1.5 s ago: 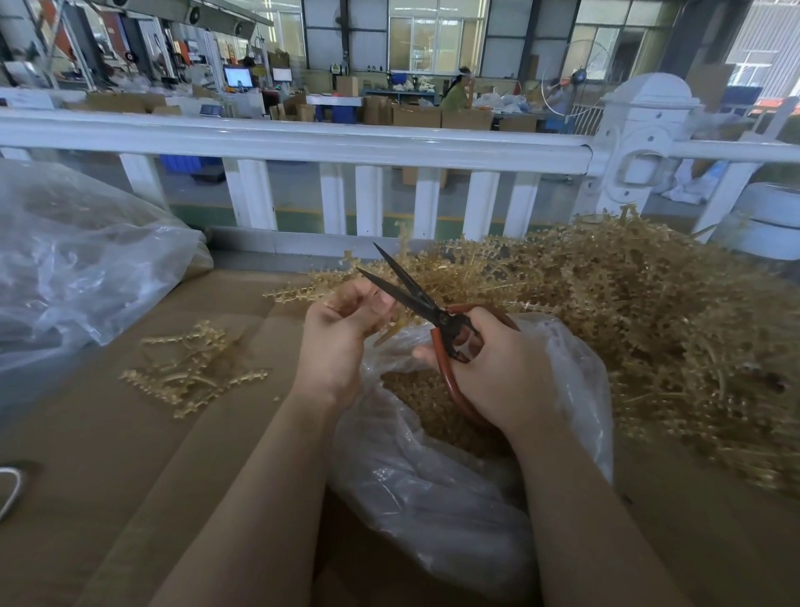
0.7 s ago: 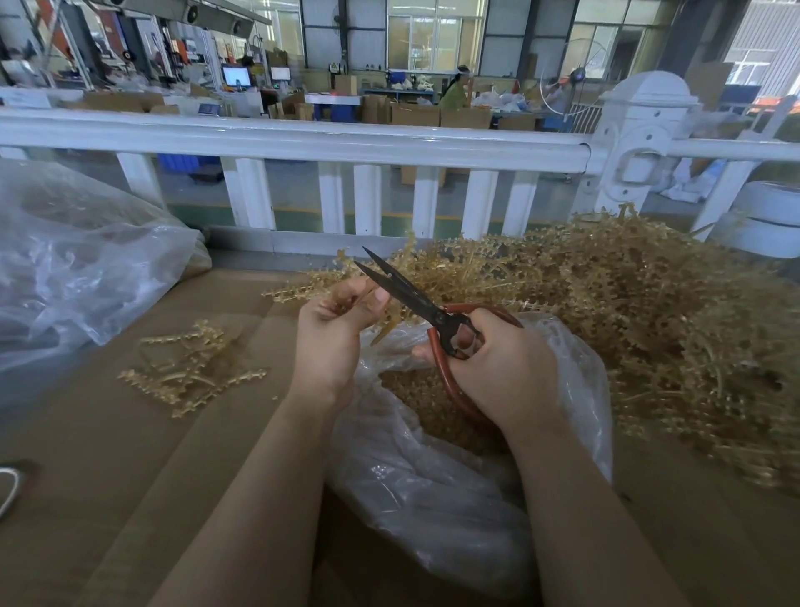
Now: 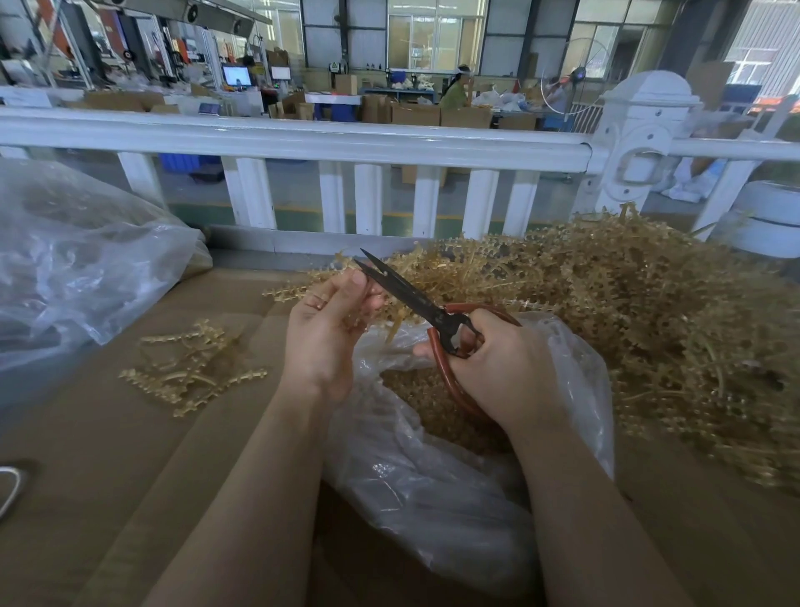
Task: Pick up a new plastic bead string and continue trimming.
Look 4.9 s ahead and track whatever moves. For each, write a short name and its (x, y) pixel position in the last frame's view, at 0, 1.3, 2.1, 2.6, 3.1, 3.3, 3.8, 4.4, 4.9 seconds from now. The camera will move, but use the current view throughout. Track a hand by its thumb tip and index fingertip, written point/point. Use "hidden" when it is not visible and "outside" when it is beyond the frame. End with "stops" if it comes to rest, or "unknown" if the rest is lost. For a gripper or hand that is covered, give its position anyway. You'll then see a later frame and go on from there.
red-handled scissors: (442, 320) (443, 319) (444, 319) (447, 315) (449, 313) (465, 302) (481, 290) (489, 289) (494, 288)
gold plastic bead string: (380, 288) (395, 308) (395, 313) (403, 312) (403, 312) (408, 315) (430, 314) (438, 309) (429, 295)
left hand: (368, 280)/(374, 279) (391, 297)/(391, 313) (387, 298)/(401, 294) (391, 297)/(402, 303) (385, 290)/(396, 295) (367, 282)/(376, 292) (399, 294)/(409, 300) (449, 332)/(429, 301) (442, 322)/(429, 325)
right hand: (419, 344)/(467, 356) (417, 341)/(468, 356) (418, 342)/(453, 340) (418, 339)/(449, 337) (421, 340)/(445, 342) (432, 319)/(451, 342) (443, 315)/(445, 308) (447, 316)/(455, 316) (444, 309)/(451, 308)

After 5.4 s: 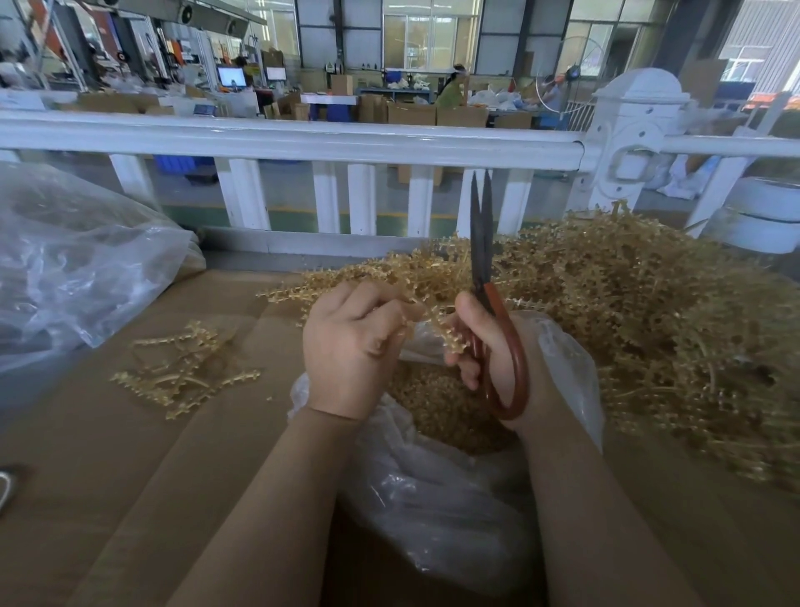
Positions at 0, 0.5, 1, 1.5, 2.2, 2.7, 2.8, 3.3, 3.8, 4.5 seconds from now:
red-handled scissors: (482, 292) (479, 292) (499, 283) (481, 288) (437, 315) stops
gold plastic bead string: (434, 319) (418, 311) (442, 315) (425, 299) (358, 271) (356, 269) (355, 270) (349, 265) stops
left hand: (392, 308)/(406, 311) (416, 312)/(383, 283) (457, 327)/(455, 337) (443, 328)/(445, 323) (390, 297)/(395, 292) (393, 295)/(395, 288) (391, 295)/(395, 290) (392, 296)/(392, 287) (393, 295)/(392, 287) (392, 305)/(398, 294)
right hand: (459, 292)/(441, 325) (439, 315)/(440, 321) (448, 305)/(455, 310) (440, 306)/(438, 313) (404, 347)/(439, 328) (404, 344)/(438, 337) (403, 347)/(435, 339) (403, 347)/(439, 343) (404, 347)/(430, 337) (404, 351)/(435, 347)

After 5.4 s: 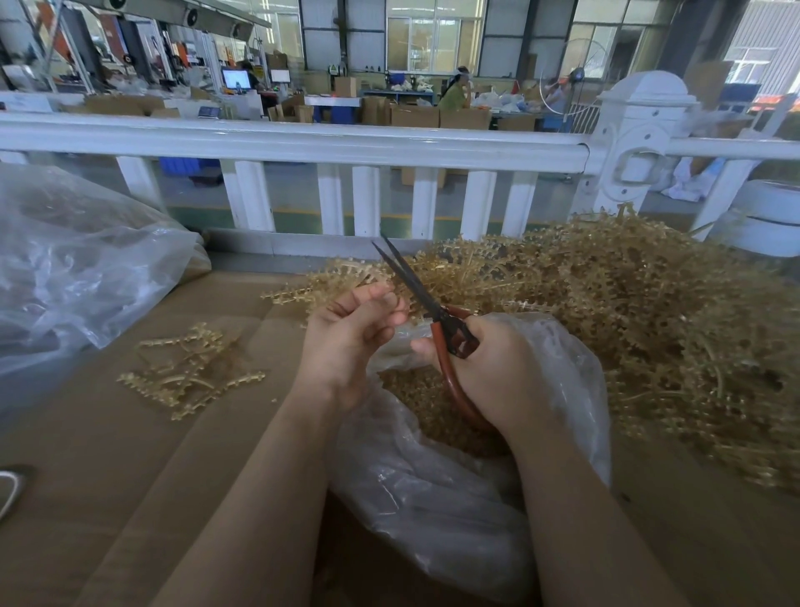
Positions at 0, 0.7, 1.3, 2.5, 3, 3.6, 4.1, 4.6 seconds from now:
red-handled scissors: (444, 318) (479, 293) (475, 297) (442, 322) stops
gold plastic bead string: (379, 280) (421, 303) (435, 310) (370, 292) (368, 290) (387, 308) (392, 316) (392, 317)
left hand: (398, 301)/(394, 294) (410, 303)/(395, 340) (430, 317)/(432, 313) (395, 288)/(404, 278) (390, 284)/(396, 272) (388, 296)/(403, 292) (384, 305)/(403, 303) (380, 305)/(389, 310)
right hand: (413, 341)/(439, 348) (450, 314)/(456, 335) (445, 317)/(444, 319) (415, 347)/(446, 333) (411, 347)/(440, 343) (413, 350)/(447, 341) (409, 355)/(444, 342) (408, 354)/(441, 347)

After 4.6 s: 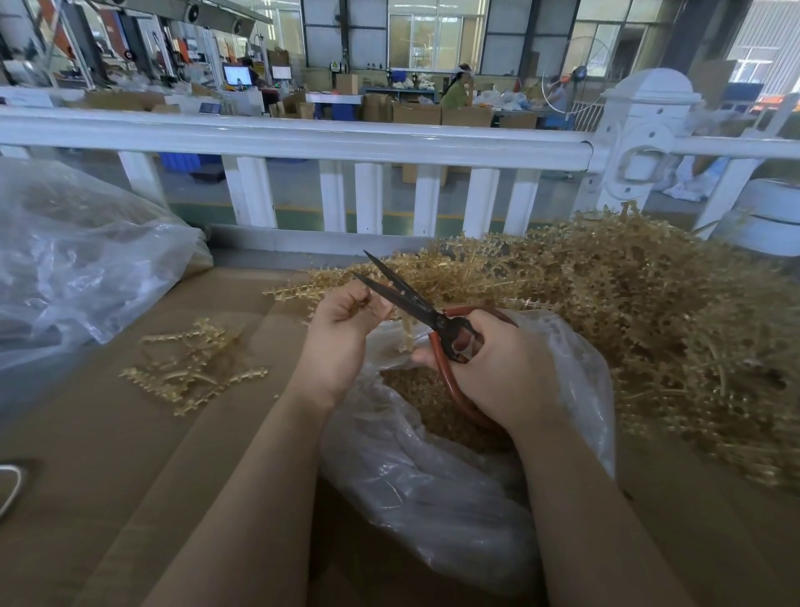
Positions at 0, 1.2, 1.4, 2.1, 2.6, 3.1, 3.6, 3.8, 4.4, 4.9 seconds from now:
red-handled scissors: (442, 324) (444, 325) (444, 325) (443, 325) (446, 322) (445, 323) (446, 321) (447, 320) (447, 318) (464, 305)
gold plastic bead string: (395, 313) (405, 325) (405, 325) (400, 319) (406, 317) (406, 326) (413, 331) (417, 335) (416, 329) (431, 321)
left hand: (383, 302)/(392, 306) (395, 311)/(415, 315) (396, 308)/(421, 308) (380, 298)/(395, 295) (382, 299)/(394, 307) (393, 304)/(406, 309) (398, 299)/(413, 305) (407, 297)/(415, 316) (394, 293)/(407, 307) (426, 306)/(430, 315)
right hand: (411, 350)/(444, 344) (417, 354)/(444, 338) (425, 351)/(443, 339) (408, 357)/(444, 349) (421, 349)/(443, 335) (416, 347)/(447, 344) (424, 346)/(441, 337) (431, 341)/(450, 341) (425, 336)/(445, 342) (433, 329)/(436, 342)

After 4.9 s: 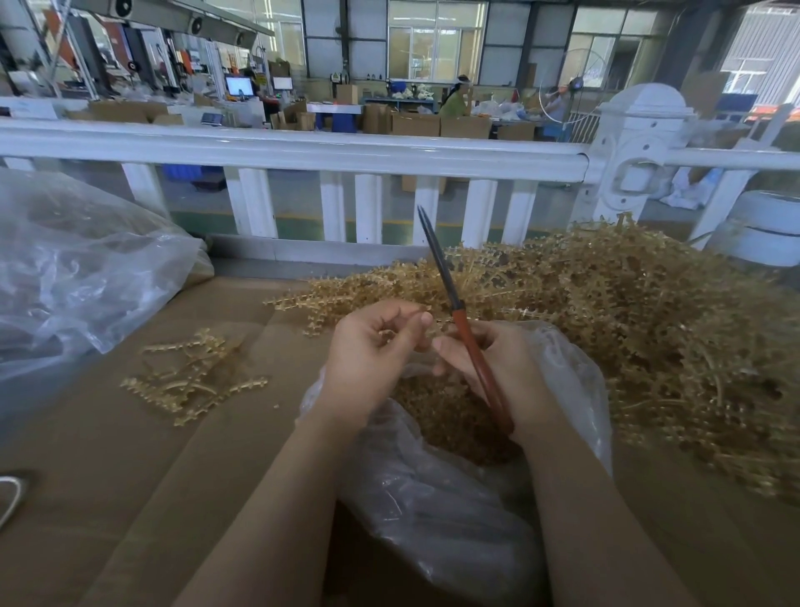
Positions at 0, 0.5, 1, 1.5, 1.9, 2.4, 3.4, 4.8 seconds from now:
red-handled scissors: (460, 315) (475, 308) (485, 302) (457, 315) (430, 330) (438, 323) stops
gold plastic bead string: (428, 332) (433, 332) (437, 335) (391, 291) (410, 320) (400, 285) (373, 276) (369, 272)
left hand: (422, 317)/(426, 326) (428, 307)/(430, 309) (438, 352)/(431, 355) (384, 295)/(387, 304) (409, 317)/(408, 328) (404, 304)/(406, 297) (390, 300)/(392, 290) (388, 300)/(393, 299)
right hand: (429, 339)/(432, 353) (439, 331)/(447, 341) (457, 310)/(447, 332) (423, 338)/(434, 336) (406, 356)/(418, 357) (406, 348)/(432, 346) (409, 355)/(445, 354) (412, 356)/(451, 363)

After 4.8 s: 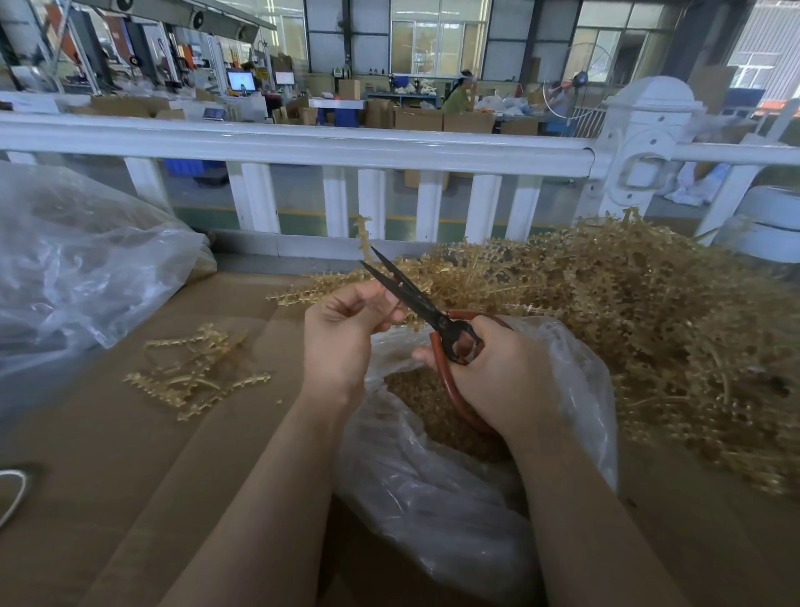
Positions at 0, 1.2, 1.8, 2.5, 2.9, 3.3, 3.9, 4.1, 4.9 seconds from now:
red-handled scissors: (442, 324) (443, 325) (438, 331) (469, 305) (479, 299) (462, 306) (438, 327) stops
gold plastic bead string: (374, 267) (376, 270) (377, 283) (437, 315) (445, 310) (420, 294) (384, 296) (388, 296) (382, 286)
left hand: (393, 295)/(398, 295) (395, 302)/(401, 311) (380, 297)/(384, 289) (435, 330)/(439, 324) (443, 306)/(424, 322) (416, 294)/(417, 302) (386, 299)/(396, 302) (391, 305)/(403, 307) (387, 303)/(389, 298)
right hand: (417, 352)/(456, 359) (418, 352)/(450, 351) (414, 356)/(438, 363) (439, 319)/(439, 336) (452, 320)/(456, 339) (436, 325)/(446, 339) (409, 353)/(441, 340) (411, 352)/(449, 339) (410, 350)/(450, 341)

